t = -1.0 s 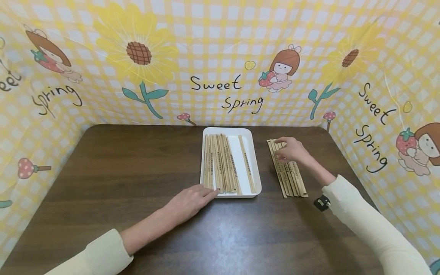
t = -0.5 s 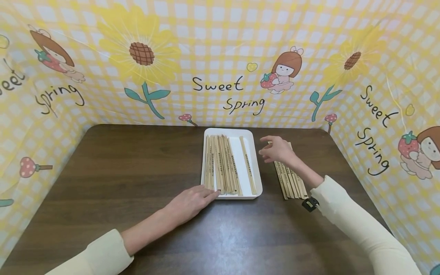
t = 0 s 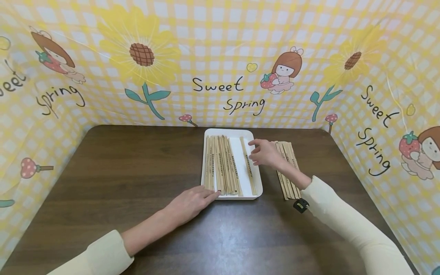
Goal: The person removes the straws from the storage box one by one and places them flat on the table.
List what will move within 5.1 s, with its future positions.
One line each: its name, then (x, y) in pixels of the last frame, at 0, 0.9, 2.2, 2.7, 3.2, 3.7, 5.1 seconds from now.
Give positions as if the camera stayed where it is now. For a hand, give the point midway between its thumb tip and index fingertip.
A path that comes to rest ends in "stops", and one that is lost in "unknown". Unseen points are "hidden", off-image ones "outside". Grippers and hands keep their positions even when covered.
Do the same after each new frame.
straw in brown paper wrapper: (248, 166) (248, 165) (244, 167) (249, 157) (267, 155) (276, 161) (277, 169)
right hand: (242, 150) (237, 153) (236, 165) (241, 154) (258, 152) (269, 157) (270, 165)

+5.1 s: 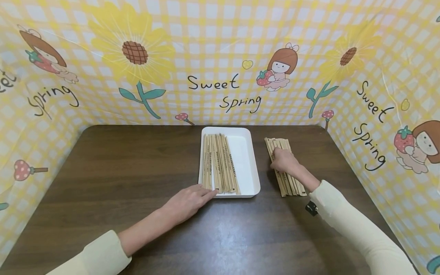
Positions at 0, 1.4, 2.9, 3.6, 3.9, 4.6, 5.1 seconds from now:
straw in brown paper wrapper: (232, 163) (232, 163) (234, 164) (239, 161) (243, 154) (268, 156) (284, 162)
right hand: (267, 162) (237, 145) (227, 159) (230, 153) (236, 148) (258, 148) (274, 153)

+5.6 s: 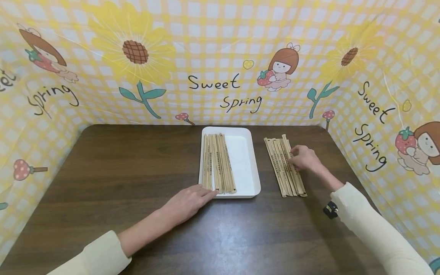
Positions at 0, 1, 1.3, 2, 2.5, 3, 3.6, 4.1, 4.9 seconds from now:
left hand: (204, 193) (203, 193) (204, 193) (204, 193) (204, 193) (204, 193) (204, 193) (204, 193) (213, 174)
right hand: (282, 156) (288, 159) (288, 159) (288, 156) (263, 159) (242, 177) (237, 189) stops

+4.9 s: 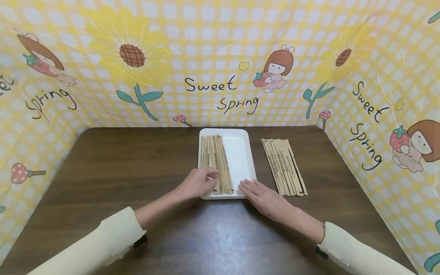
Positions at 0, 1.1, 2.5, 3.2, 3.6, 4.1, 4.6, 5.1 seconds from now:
straw in brown paper wrapper: hidden (212, 163) (213, 164) (212, 159) (204, 159) (189, 162) (176, 168) (171, 171)
left hand: (211, 175) (206, 162) (212, 162) (203, 152) (197, 153) (182, 156) (170, 162) (166, 165)

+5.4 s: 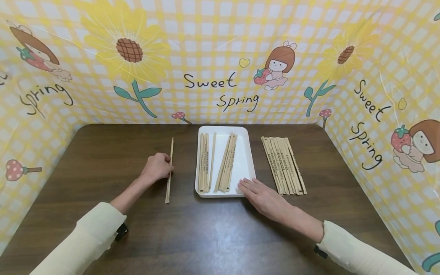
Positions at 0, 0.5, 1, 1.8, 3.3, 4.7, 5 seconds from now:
straw in brown paper wrapper: (212, 161) (212, 161) (212, 161) (212, 161) (215, 162) (198, 155) (188, 158)
left hand: (166, 163) (166, 163) (173, 157) (195, 145) (207, 162) (191, 150) (181, 153)

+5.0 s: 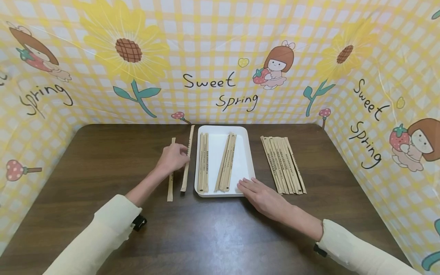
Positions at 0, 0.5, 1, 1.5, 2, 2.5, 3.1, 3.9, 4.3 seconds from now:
straw in brown paper wrapper: (188, 158) (176, 163) (167, 167) stops
left hand: (180, 153) (168, 158) (161, 161) (161, 164) (161, 163) (174, 155) (203, 154) (212, 160) (211, 164)

